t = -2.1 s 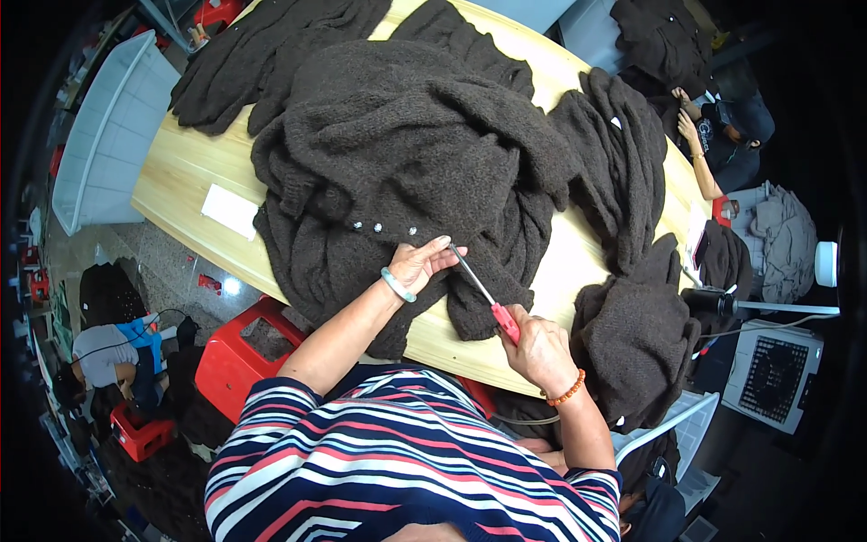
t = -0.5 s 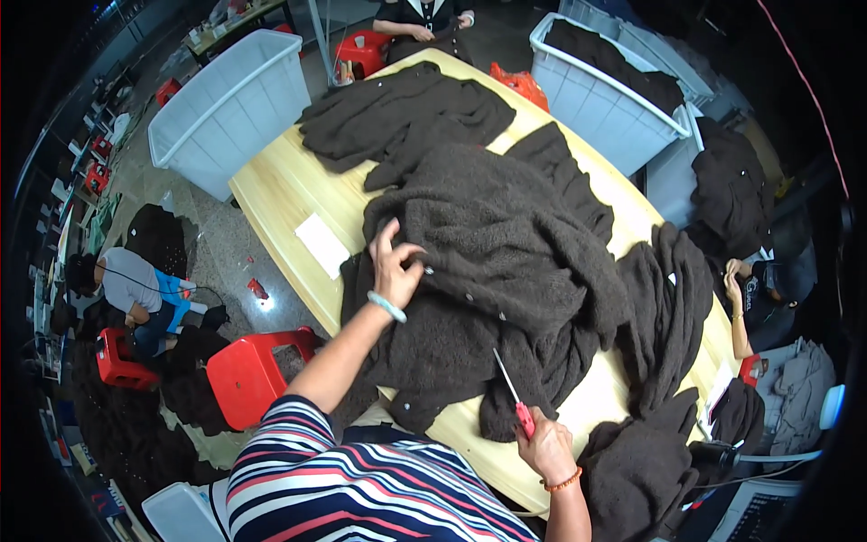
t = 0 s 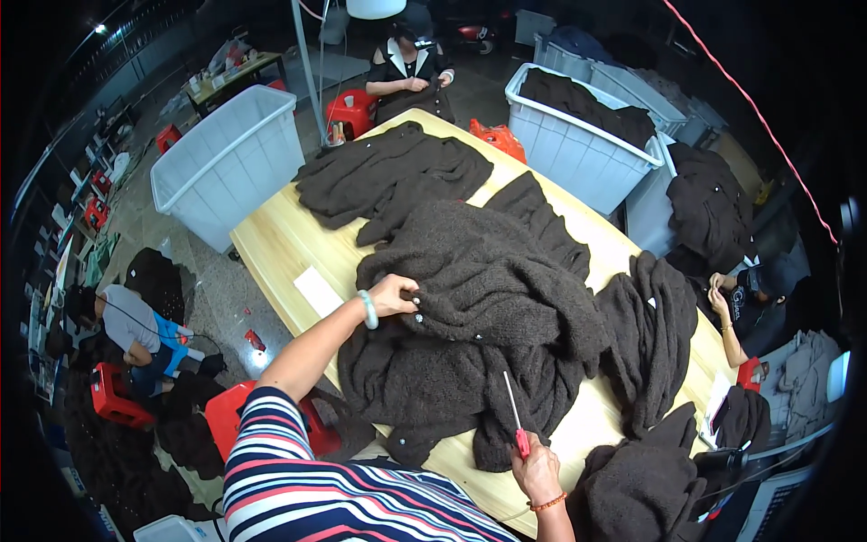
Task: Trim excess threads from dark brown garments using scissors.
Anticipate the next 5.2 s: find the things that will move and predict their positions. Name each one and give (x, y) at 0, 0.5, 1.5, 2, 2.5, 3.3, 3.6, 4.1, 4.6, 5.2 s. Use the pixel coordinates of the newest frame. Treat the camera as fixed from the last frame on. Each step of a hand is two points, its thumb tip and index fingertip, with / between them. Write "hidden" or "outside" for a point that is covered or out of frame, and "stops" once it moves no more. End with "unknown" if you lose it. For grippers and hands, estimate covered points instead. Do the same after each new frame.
red-handled scissors: (520, 431) (497, 394) (478, 337) (489, 346) (564, 457) (532, 450) (517, 452) (477, 392) (489, 428) (449, 426)
dark brown buttoned cardigan: (481, 278) (296, 222) (382, 177) (383, 187) stops
dark brown buttoned cardigan: hidden (480, 348) (480, 348) (480, 348) (489, 351) (461, 318) (462, 325) (461, 320) (462, 324) (454, 336)
left hand: (413, 305)/(413, 294) (72, 147)/(88, 127) (386, 91)/(370, 66) (446, 299)/(459, 280) (492, 296)/(515, 293) (474, 372)/(485, 348) (472, 411)/(490, 382) (472, 405)/(488, 382) (423, 346)/(427, 337) (421, 365)/(422, 356)
right hand: (511, 448)/(522, 436) (487, 410)/(496, 398) (469, 356)/(486, 341) (487, 372)/(491, 361) (551, 472)/(555, 465) (531, 473)/(533, 462) (525, 476)/(529, 470) (492, 419)/(501, 417) (501, 454)/(504, 446) (468, 452)/(473, 445)

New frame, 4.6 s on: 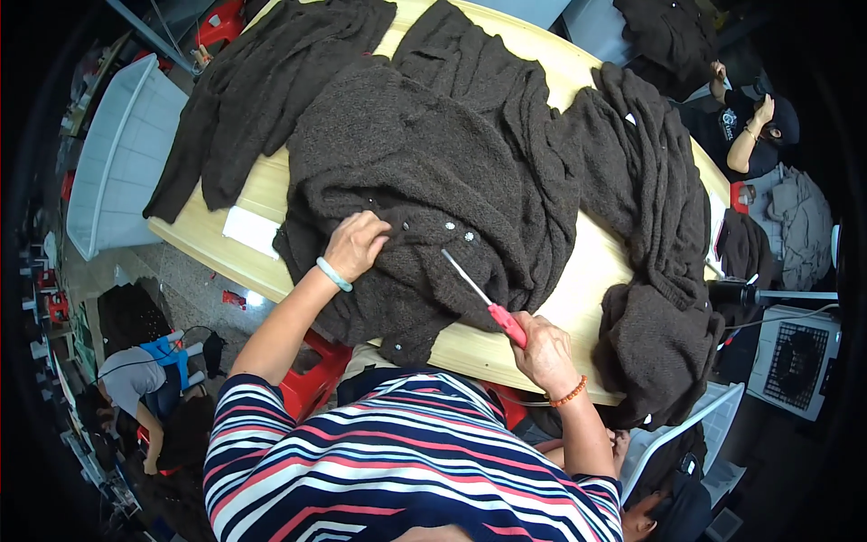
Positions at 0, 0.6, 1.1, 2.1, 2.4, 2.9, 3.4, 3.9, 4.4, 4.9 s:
red-handled scissors: (493, 309) (448, 324) (476, 323) (500, 328) (565, 337) (567, 329) (555, 344) (527, 253) (503, 341) (507, 336)
left hand: (383, 236)/(383, 224) (390, 257)/(387, 246) (415, 245)/(414, 240) (427, 248)/(429, 243) (528, 269)/(512, 242) (530, 261)/(515, 247) (490, 242)/(488, 225) (460, 266)/(460, 243) (457, 270)/(456, 250) (461, 271)/(462, 254)
right hand: (515, 336)/(516, 325) (480, 348)/(482, 336) (502, 351)/(506, 341) (521, 356)/(528, 353) (561, 362)/(565, 359) (568, 356)/(571, 354) (557, 372)/(561, 371) (544, 285)/(550, 287) (526, 359)/(535, 357) (537, 356)/(543, 349)

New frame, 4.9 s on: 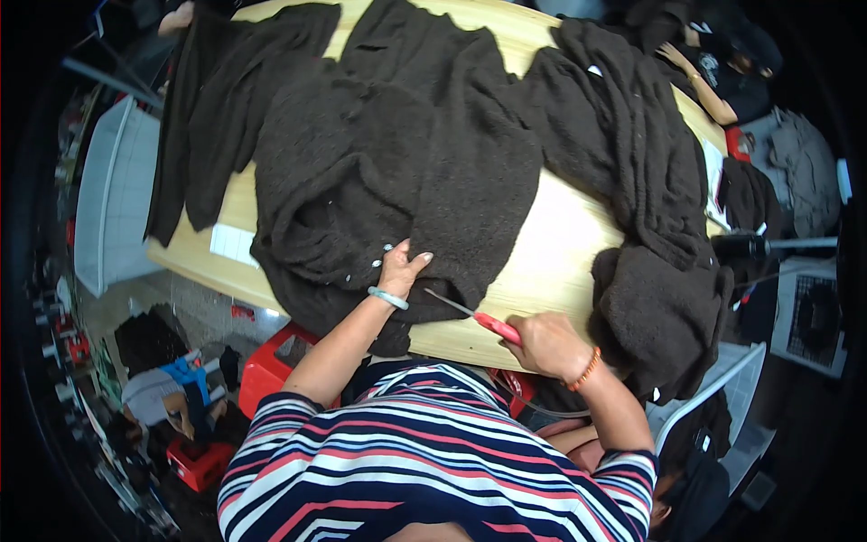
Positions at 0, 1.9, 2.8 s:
red-handled scissors: (477, 317) (468, 230) (467, 214)
dark brown buttoned cardigan: (386, 190) (112, 267) (209, 124)
right hand: (512, 335)/(519, 327) (485, 264)/(489, 256) (465, 240)/(473, 238)

